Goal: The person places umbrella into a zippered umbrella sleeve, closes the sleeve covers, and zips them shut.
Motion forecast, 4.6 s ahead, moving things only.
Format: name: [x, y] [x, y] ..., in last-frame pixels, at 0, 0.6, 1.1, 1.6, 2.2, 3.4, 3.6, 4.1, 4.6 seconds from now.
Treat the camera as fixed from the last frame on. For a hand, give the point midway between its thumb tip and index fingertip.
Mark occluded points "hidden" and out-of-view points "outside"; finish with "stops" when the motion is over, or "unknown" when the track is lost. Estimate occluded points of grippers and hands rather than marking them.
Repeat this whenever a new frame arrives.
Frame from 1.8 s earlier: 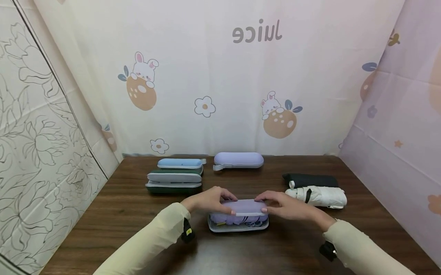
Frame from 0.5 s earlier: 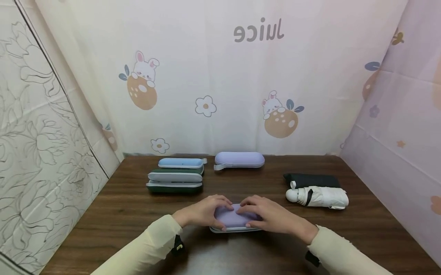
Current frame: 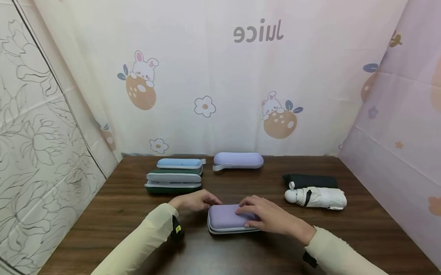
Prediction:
left hand: [223, 207] [233, 205] [239, 206] [235, 207] [229, 206] [212, 221] [212, 216] [220, 202] [224, 199]
right hand: [247, 221] [246, 221] [246, 221] [245, 222] [246, 222] [241, 222] [239, 223] [243, 218] [238, 219]

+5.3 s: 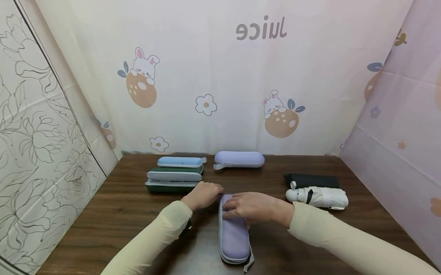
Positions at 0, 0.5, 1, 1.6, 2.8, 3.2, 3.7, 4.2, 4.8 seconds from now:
mauve rectangular zippered umbrella case: [234, 227] [230, 225] [228, 219] [229, 218] [232, 215] [232, 216] [233, 218] [233, 218] [237, 199]
left hand: [227, 197] [226, 208] [209, 212] [207, 212] [207, 218] [211, 222] [210, 215] [216, 211] [220, 196]
right hand: [242, 224] [240, 224] [239, 218] [241, 216] [243, 216] [242, 218] [248, 221] [260, 227] [269, 201]

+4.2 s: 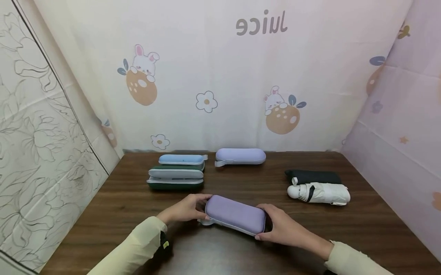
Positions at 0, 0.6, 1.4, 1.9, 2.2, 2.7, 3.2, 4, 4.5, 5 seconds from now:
mauve rectangular zippered umbrella case: [235, 215] [238, 196] [245, 169] [244, 172] stops
dark green zippered umbrella case: [176, 178] [176, 178] [176, 178] [176, 178] [176, 178] [176, 178] [176, 178] [177, 180] [178, 184] [188, 185]
left hand: [218, 208] [221, 193] [231, 169] [231, 171] [231, 171] [211, 159] [187, 167] [186, 176] [187, 176] [198, 173]
right hand: [262, 224] [270, 198] [274, 168] [271, 172] [271, 172] [286, 167] [325, 181] [328, 194] stops

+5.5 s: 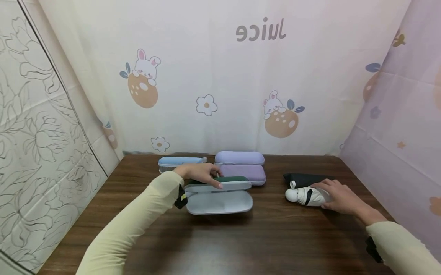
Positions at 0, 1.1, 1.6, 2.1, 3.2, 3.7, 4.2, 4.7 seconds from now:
dark green zippered umbrella case: [218, 196] [238, 203] [237, 203] [238, 203] [240, 204] stops
white folded umbrella: [316, 197] [317, 197] [315, 194] [298, 202] [246, 209] [241, 212] stops
left hand: [230, 183] [249, 191] [248, 191] [249, 190] [250, 189] [251, 190] [250, 190] [244, 197]
right hand: [324, 197] [322, 197] [323, 195] [306, 203] [254, 208] [249, 212] [266, 190] [270, 195]

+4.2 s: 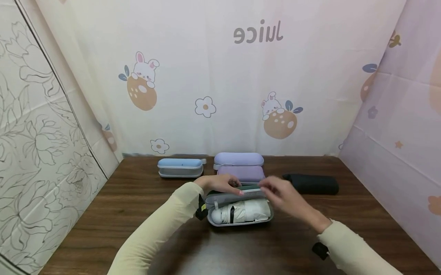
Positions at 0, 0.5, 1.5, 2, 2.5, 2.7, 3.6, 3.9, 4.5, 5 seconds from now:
left hand: [249, 191] [243, 198] [230, 213] [221, 211] [233, 206] [240, 213] stops
right hand: [265, 191] [269, 196] [269, 212] [269, 214] [269, 216] [269, 216] [250, 204] [252, 203] [274, 201] [280, 204]

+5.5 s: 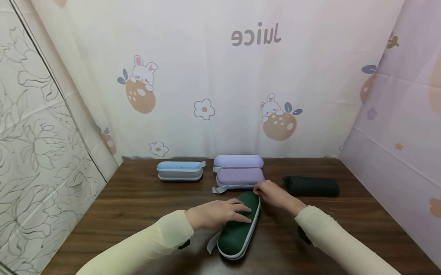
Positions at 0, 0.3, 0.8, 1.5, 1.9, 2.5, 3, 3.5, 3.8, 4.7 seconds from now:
dark green zippered umbrella case: [240, 223] [243, 226] [246, 227] [250, 229] [243, 225] [233, 220] [233, 221] [230, 218] [231, 219] [231, 222]
left hand: [247, 221] [250, 225] [254, 228] [255, 228] [245, 223] [235, 218] [235, 218] [233, 217] [235, 222] [236, 223]
right hand: [263, 195] [260, 194] [265, 200] [269, 223] [266, 221] [263, 214] [269, 220] [272, 229] [274, 224] [266, 236]

